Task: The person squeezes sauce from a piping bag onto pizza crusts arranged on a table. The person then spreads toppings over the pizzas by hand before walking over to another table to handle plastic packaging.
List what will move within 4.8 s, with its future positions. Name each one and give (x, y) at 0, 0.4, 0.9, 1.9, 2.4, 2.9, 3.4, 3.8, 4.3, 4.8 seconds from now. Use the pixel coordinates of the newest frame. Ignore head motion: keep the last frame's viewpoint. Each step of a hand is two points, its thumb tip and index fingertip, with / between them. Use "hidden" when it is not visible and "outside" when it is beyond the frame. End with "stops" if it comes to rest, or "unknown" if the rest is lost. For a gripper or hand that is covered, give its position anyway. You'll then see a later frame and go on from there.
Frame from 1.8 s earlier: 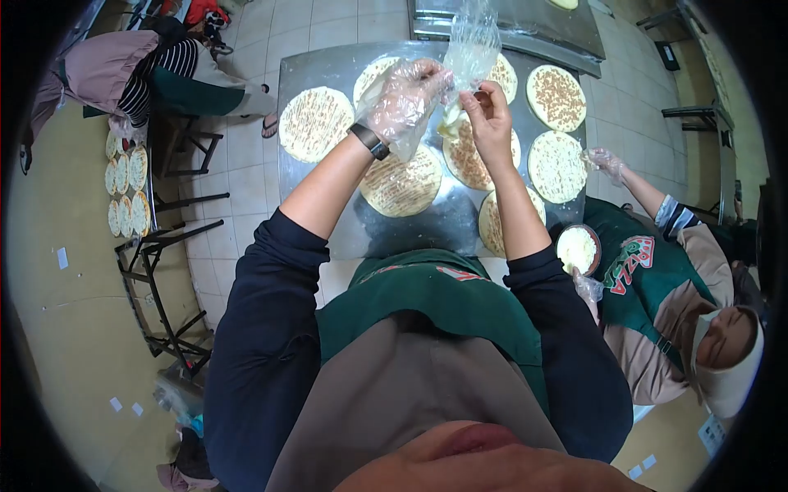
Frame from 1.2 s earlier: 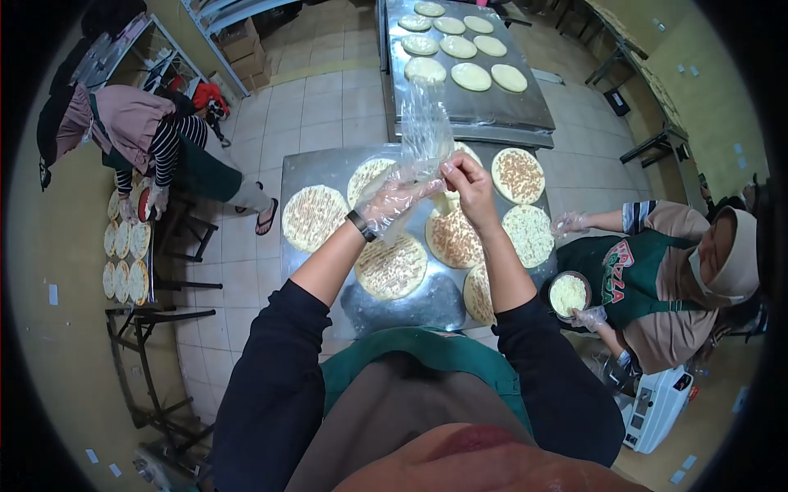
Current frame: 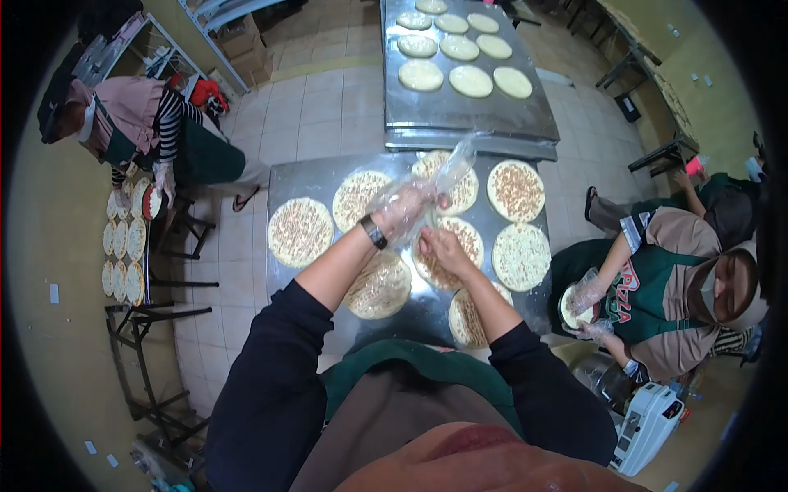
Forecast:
clear plastic piping bag with sauce: (445, 182) (473, 154) (460, 151) (459, 170) (451, 175) (456, 182) (467, 184) (468, 194) (480, 176) (490, 169)
left hand: (439, 190)/(446, 198) (469, 153)/(462, 154) (454, 143)/(451, 143) (447, 154)/(452, 154) (445, 162)/(456, 155) (460, 153)/(462, 154) (464, 157)/(475, 157) (474, 156)/(473, 162) (481, 150)/(478, 153) (485, 141)/(485, 149)
right hand: (425, 232)/(424, 247) (447, 185)/(445, 194) (445, 172)/(442, 171) (433, 184)/(433, 183) (422, 198)/(423, 198) (431, 206)/(431, 205) (447, 200)/(446, 195) (436, 215)/(441, 209) (466, 194)/(460, 193) (481, 184)/(473, 187)

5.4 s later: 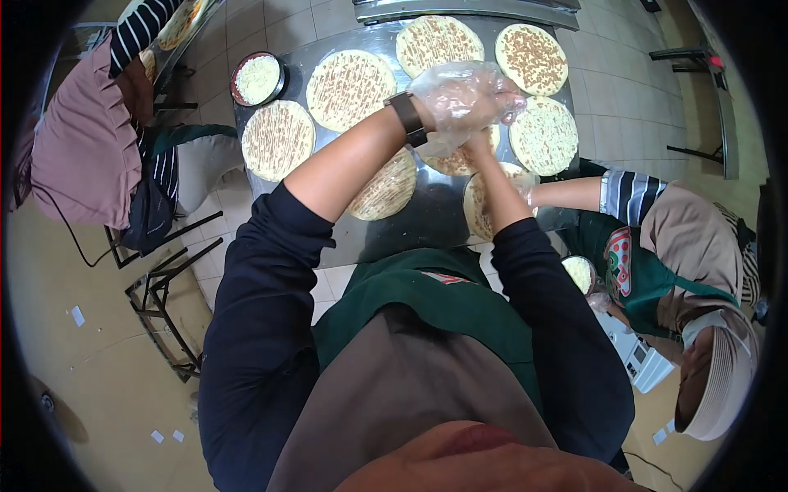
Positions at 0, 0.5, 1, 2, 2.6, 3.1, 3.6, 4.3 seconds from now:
clear plastic piping bag with sauce: (505, 113) (447, 132) (355, 251) (337, 407) (358, 450) (394, 475) (416, 480) outside
pink plastic cup: hidden hidden hidden (442, 449) (442, 449) (442, 449) (443, 452) (409, 451)
left hand: (519, 98)/(511, 93) (438, 153)/(441, 131) (352, 279)/(346, 253) (349, 413)/(346, 411) (366, 469)/(366, 464) (400, 478)/(400, 475) (421, 480)/(422, 479) outside
right hand: (455, 125)/(465, 112) (435, 131)/(432, 134) (363, 239)/(362, 228) (325, 401)/(320, 399) (345, 432)/(344, 431) (388, 460)/(390, 461) (437, 453)/(439, 452) (397, 454)/(400, 452)

